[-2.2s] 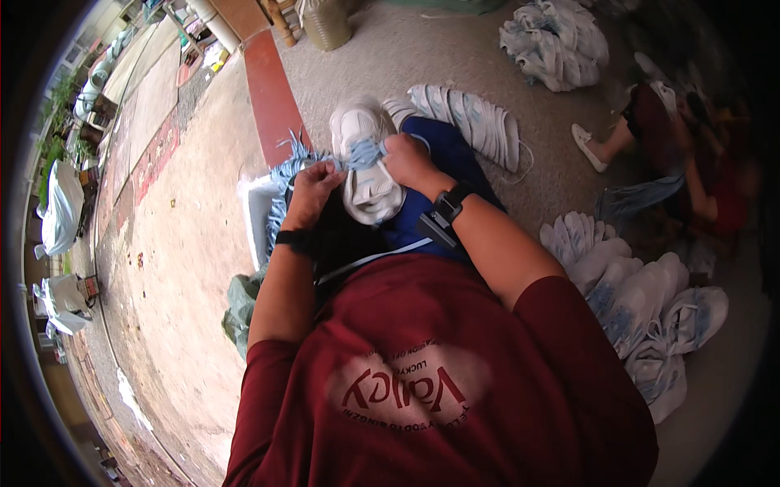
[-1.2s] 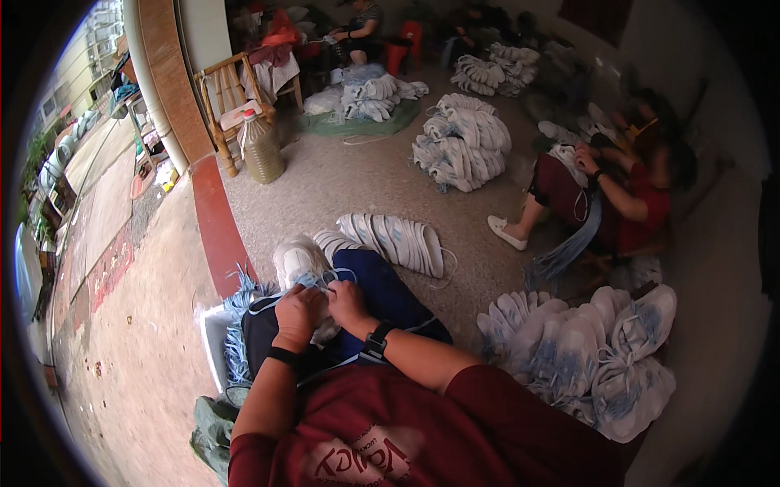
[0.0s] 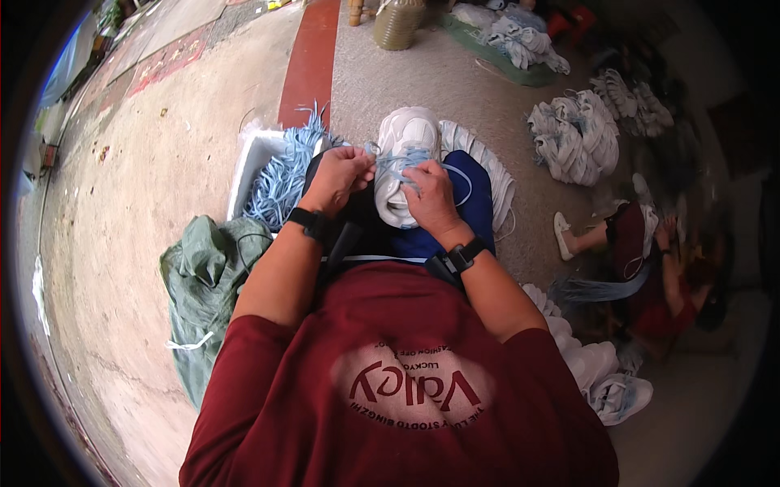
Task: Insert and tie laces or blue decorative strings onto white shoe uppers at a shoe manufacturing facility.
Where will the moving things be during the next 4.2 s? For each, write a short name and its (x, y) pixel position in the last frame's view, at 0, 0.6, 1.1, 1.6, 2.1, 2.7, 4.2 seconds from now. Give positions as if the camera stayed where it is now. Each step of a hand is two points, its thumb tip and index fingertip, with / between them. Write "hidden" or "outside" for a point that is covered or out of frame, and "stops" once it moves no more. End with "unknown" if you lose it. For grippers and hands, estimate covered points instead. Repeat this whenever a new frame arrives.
left hand: (374, 156)/(372, 163) (394, 167)/(388, 174) (400, 174)/(391, 172) (402, 183)/(391, 180) (389, 175)/(385, 173) (321, 172)/(319, 173) (405, 197)/(399, 201)
right hand: (407, 184)/(408, 178) (413, 173)/(412, 166) (414, 179)/(412, 170) (414, 179)/(411, 178) (411, 195)/(409, 197) (508, 187)/(505, 191) (436, 182)/(442, 187)

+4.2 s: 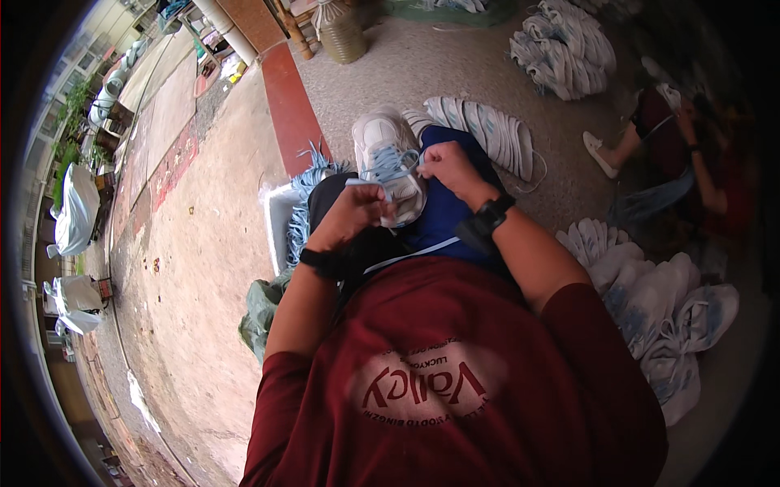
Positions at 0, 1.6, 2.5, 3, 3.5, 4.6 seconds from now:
left hand: (387, 199)/(383, 205) (407, 178)/(403, 178) (367, 185)/(368, 192) (367, 187)/(368, 191) (375, 194)/(370, 190) (361, 187)/(354, 189)
right hand: (419, 168)/(427, 171) (412, 172)/(414, 176) (388, 194)/(388, 191) (392, 191)/(386, 188) (381, 192)/(383, 192) (404, 221)/(404, 212)

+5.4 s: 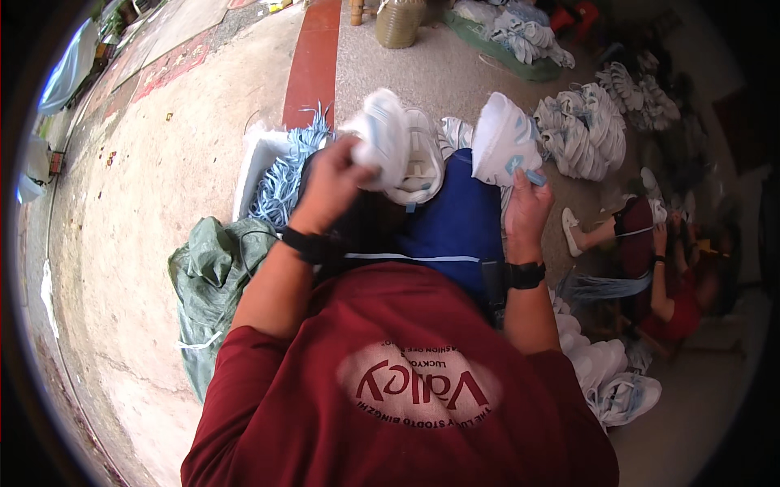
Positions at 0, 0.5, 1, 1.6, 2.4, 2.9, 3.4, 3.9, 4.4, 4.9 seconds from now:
white shoe upper with blue trim: (505, 144) (415, 157) hidden hidden hidden hidden hidden hidden hidden hidden
light blue shoelace: (529, 174) (420, 148) hidden hidden hidden hidden hidden hidden hidden hidden
white shoe upper with blue trim: (379, 139) (358, 124) (414, 153) (418, 169) (415, 167) (415, 167) (415, 167) (411, 172) stops
light blue shoelace: (408, 257) (408, 257) (408, 257) (408, 257) (408, 194) (372, 195) (406, 173) (412, 155) stops
left hand: (371, 167)/(371, 148) (353, 162)/(349, 138) (422, 222)/(431, 210) (414, 173)/(407, 150) (358, 189)/(356, 195) (305, 173)/(303, 162) (402, 176)/(398, 180) (399, 158)/(394, 162) (396, 157)/(390, 157) (402, 155)/(399, 152)
right hand: (512, 170)/(514, 160) (407, 204)/(408, 200) (436, 169)/(450, 156) (436, 197)/(443, 176) (456, 205)/(456, 208) (425, 192)/(429, 197) (420, 167)/(422, 170) (420, 157)/(427, 160) stops

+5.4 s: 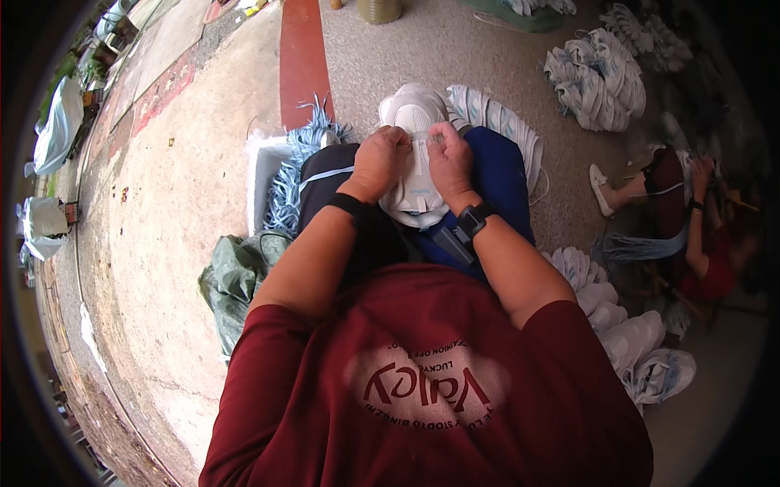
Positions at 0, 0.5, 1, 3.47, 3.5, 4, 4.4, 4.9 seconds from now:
light blue shoelace: (418, 141) (412, 142) (390, 147) (420, 142) stops
left hand: (406, 146)/(404, 145) (400, 148)/(397, 145) (347, 155)/(341, 145) (407, 165)/(419, 153) (407, 165)/(419, 152) (410, 168)/(419, 156) (417, 158)/(422, 153) (418, 151)/(424, 147)
right hand: (426, 143)/(430, 141) (428, 140)/(429, 142) (422, 146)/(427, 145) (438, 128)/(443, 136) (438, 129)/(444, 137) (438, 134)/(444, 140) (439, 137)/(443, 136) (433, 133)/(441, 135)

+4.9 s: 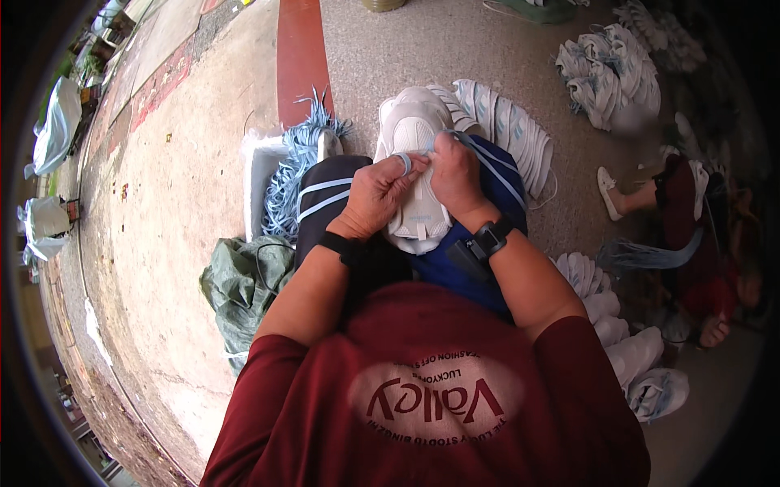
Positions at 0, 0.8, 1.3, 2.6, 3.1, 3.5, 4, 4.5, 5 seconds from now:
light blue shoelace: (417, 156) (435, 141) (413, 156) (415, 141) (421, 155) (411, 142) (386, 156) (364, 179) (376, 177)
left hand: (416, 174)/(423, 168) (405, 178)/(407, 174) (413, 180)/(414, 176) (423, 156)/(407, 150) (419, 169)/(404, 161) (408, 153)/(400, 151) (426, 172)/(428, 159) (440, 167)/(438, 165) (429, 225)/(417, 215)
right hand: (434, 150)/(442, 153) (409, 176)/(412, 167) (427, 164)/(428, 162) (439, 149)/(436, 148) (444, 164)/(439, 162) (434, 152)/(430, 151) (445, 161)/(437, 161) (441, 156)/(438, 157) (424, 167)/(421, 156)

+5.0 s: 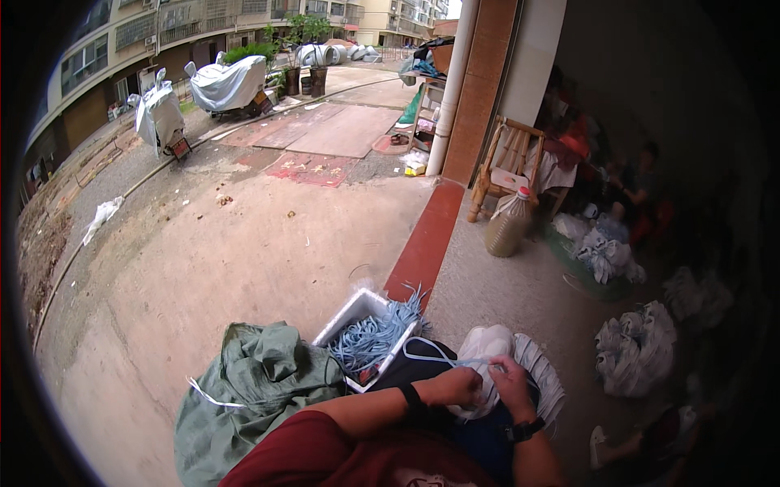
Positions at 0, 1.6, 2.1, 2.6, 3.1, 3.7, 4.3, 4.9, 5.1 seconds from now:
light blue shoelace: (463, 362) (481, 358) (486, 356) (488, 357) (487, 361) (478, 360) (489, 364) (497, 367) (498, 367)
left hand: (480, 402)/(474, 395) (467, 357)/(465, 359) (480, 351)/(478, 350) (481, 354)/(475, 353) (481, 366)/(478, 359) (472, 363)/(475, 361) (470, 359)/(468, 358) (473, 409)/(486, 407) (473, 428)/(481, 426)
right hand: (493, 369)/(494, 363) (486, 372)/(486, 366) (482, 373)/(488, 359) (482, 374)/(489, 361) (487, 364)/(492, 359) (478, 367)/(482, 362) (520, 388)/(517, 388) (550, 387)/(545, 375) (529, 390)/(531, 380)

